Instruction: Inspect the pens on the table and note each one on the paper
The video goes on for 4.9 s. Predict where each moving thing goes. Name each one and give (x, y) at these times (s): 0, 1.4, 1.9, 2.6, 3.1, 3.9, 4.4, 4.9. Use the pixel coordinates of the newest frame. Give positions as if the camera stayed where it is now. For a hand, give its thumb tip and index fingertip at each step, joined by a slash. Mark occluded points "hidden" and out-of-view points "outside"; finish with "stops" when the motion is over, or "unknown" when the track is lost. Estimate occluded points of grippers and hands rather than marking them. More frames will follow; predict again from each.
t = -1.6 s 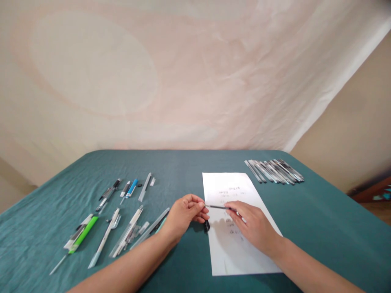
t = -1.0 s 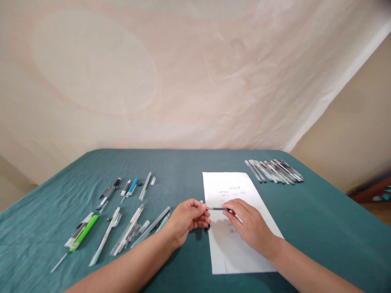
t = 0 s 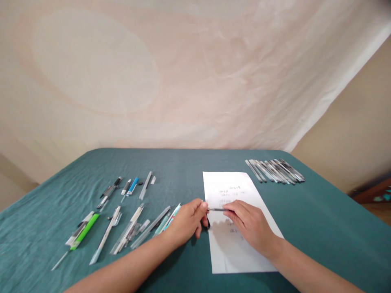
clear pen barrel with ink refill: (218, 209) (217, 210) (218, 213) (210, 192) (203, 188) (197, 187) (201, 195) (201, 199)
black pen upper body with clip: (207, 222) (207, 222) (207, 222) (207, 222) (198, 211) (228, 196) (227, 205) (222, 207)
left hand: (209, 206)/(208, 216) (209, 207)/(209, 217) (211, 210)/(208, 224) (197, 193)/(200, 198) (190, 186)/(191, 186) (188, 184)/(189, 184) (200, 195)/(199, 192) (201, 196)/(200, 199)
right hand: (228, 214)/(224, 211) (228, 214)/(225, 212) (228, 216)/(226, 216) (226, 213)/(227, 201) (205, 211)/(208, 216) (235, 201)/(229, 193) (231, 206)/(223, 197) (231, 209)/(221, 199)

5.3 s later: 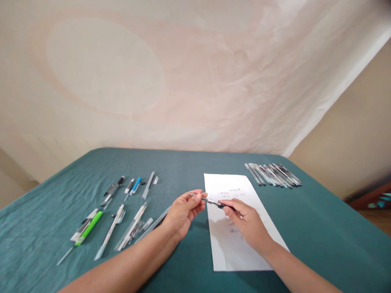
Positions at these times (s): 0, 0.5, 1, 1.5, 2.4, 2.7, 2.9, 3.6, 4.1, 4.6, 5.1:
clear pen barrel with ink refill: (203, 199) (201, 199) (200, 198) (200, 201) (201, 198) (200, 197) (200, 197) (200, 196) (200, 197) (203, 195) (206, 209)
black pen upper body with clip: (227, 208) (225, 211) (220, 209) (222, 212) (220, 216) (224, 210) (222, 211) (221, 211) (220, 211) (228, 201) (227, 206)
left hand: (203, 196)/(202, 192) (207, 199)/(207, 198) (205, 198)/(205, 198) (205, 199)/(206, 201) (205, 198)/(206, 197) (204, 196)/(205, 196) (203, 196)/(204, 195) (203, 195)/(204, 195) (204, 195)/(206, 196) (201, 193)/(202, 194) (203, 207)/(206, 217)
right hand: (227, 209)/(219, 204) (225, 213)/(219, 208) (225, 209)/(220, 215) (224, 217)/(221, 216) (222, 212)/(218, 218) (223, 214)/(220, 216) (223, 212)/(220, 210) (224, 212)/(222, 221) (224, 212)/(222, 217) (233, 208)/(227, 202) (231, 211)/(226, 203)

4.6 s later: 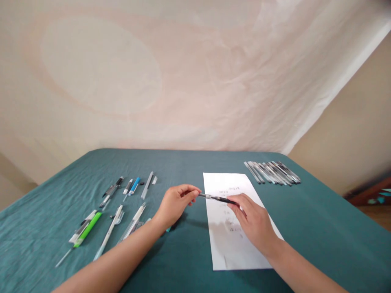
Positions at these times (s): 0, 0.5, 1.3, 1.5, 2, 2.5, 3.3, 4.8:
clear pen barrel with ink refill: (202, 195) (205, 208) (203, 200) (202, 198) (207, 190) (207, 191) (213, 220) (211, 217)
black pen upper body with clip: (226, 200) (225, 205) (224, 202) (223, 208) (224, 201) (224, 202) (240, 241) (228, 225)
left hand: (200, 193)/(201, 193) (202, 206)/(205, 216) (198, 200)/(202, 201) (196, 197)/(203, 194) (175, 210)/(177, 210) (180, 204)/(186, 198) (209, 221)/(211, 220) (208, 220)/(209, 216)
right hand: (232, 207)/(226, 201) (230, 210)/(225, 202) (229, 207)/(224, 202) (226, 209)/(221, 211) (229, 204)/(226, 210) (228, 205)/(224, 210) (221, 224)/(217, 236) (220, 222)/(218, 229)

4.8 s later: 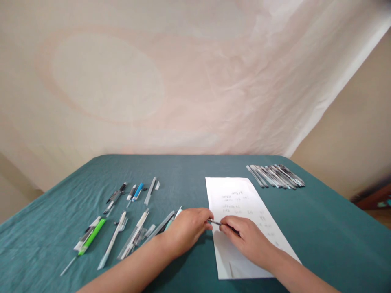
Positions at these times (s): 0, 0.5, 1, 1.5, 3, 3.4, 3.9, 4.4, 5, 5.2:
clear pen barrel with ink refill: (215, 222) (215, 222) (217, 223) (221, 214) (222, 217) (220, 218) (222, 214) (222, 214) (219, 219) (215, 221)
black pen upper body with clip: (233, 230) (233, 229) (233, 230) (236, 222) (239, 226) (237, 227) (238, 222) (238, 223) (235, 225) (234, 227)
black rubber pen grip: hidden hidden hidden hidden (203, 210) (205, 214) (200, 207) (201, 210) (203, 215) (205, 219)
small silver pen tip cone: (208, 220) (209, 220) (212, 221) hidden (201, 224) stops
left hand: (211, 225)/(213, 221) (213, 224)/(213, 221) (211, 221)/(212, 223) (202, 207)/(202, 212) (208, 219)/(210, 202) (207, 221)/(211, 207) (206, 214)/(203, 206) (210, 220)/(206, 221) (209, 220)/(209, 221) (208, 223)/(206, 223)
right hand: (224, 228)/(222, 235) (225, 227)/(220, 230) (225, 227)/(220, 229) (229, 220)/(223, 220) (230, 223)/(221, 218) (228, 224)/(220, 219) (229, 221)/(222, 215) (229, 221)/(222, 216) (227, 224)/(220, 220) (225, 226)/(218, 220)

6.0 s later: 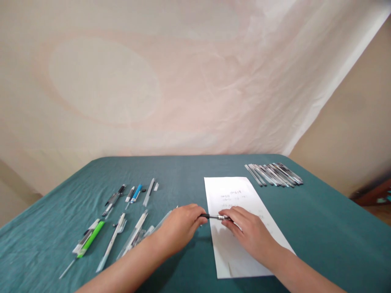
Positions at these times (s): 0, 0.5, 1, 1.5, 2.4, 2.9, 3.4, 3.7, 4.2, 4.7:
clear pen barrel with ink refill: (213, 216) (218, 223) (222, 208) (221, 211) stops
black pen upper body with clip: (229, 219) (224, 225) (235, 214) (234, 216) (232, 218) (232, 219) (232, 217) (230, 219) (232, 220) (234, 221)
black rubber pen grip: (205, 216) (210, 221) (215, 206) (214, 210) (212, 213) (212, 213) stops
small silver pen tip cone: (200, 225) (199, 225) (198, 224) (196, 207) (201, 212) (202, 212) (202, 208) (202, 204) (202, 204) (204, 206)
left hand: (205, 220)/(207, 222) (209, 224)/(210, 226) (196, 228)/(200, 222) (196, 209)/(197, 209) (200, 213)/(201, 214) (201, 213)/(203, 215) (206, 209)/(202, 208) (204, 205)/(203, 204) (203, 203)/(204, 203) (206, 205)/(206, 205)
right hand: (226, 222)/(219, 218) (224, 227)/(216, 224) (229, 214)/(224, 211) (230, 216)/(223, 213) (229, 218)/(221, 214) (228, 219)/(221, 214) (228, 218)/(223, 214) (225, 218)/(220, 216) (222, 218)/(225, 219) (222, 219)/(225, 219)

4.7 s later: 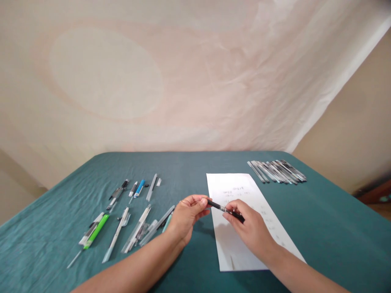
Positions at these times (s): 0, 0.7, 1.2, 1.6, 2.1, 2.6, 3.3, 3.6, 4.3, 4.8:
black pen upper body with clip: (236, 216) (235, 221) (236, 229) (236, 222) (232, 226) (236, 216) (235, 217) (233, 213) (236, 217) (231, 215)
small silver pen tip cone: (207, 201) (208, 201) (208, 200) (208, 201) (208, 204) (208, 203) (208, 209) stops
left hand: (209, 200)/(209, 200) (209, 200)/(209, 201) (208, 199)/(213, 198) (207, 199)/(210, 199) (209, 200)/(210, 205) (210, 205)/(211, 203) (208, 206)/(204, 217) (209, 203)/(203, 218) (210, 202)/(204, 222) (214, 213)/(217, 216)
right hand: (225, 214)/(227, 214) (225, 217)/(222, 223) (226, 215)/(221, 224) (225, 218)/(225, 222) (222, 219)/(224, 228) (229, 213)/(225, 218) (230, 217)/(228, 216) (231, 215)/(225, 212) (231, 215)/(225, 211) (229, 217)/(223, 214)

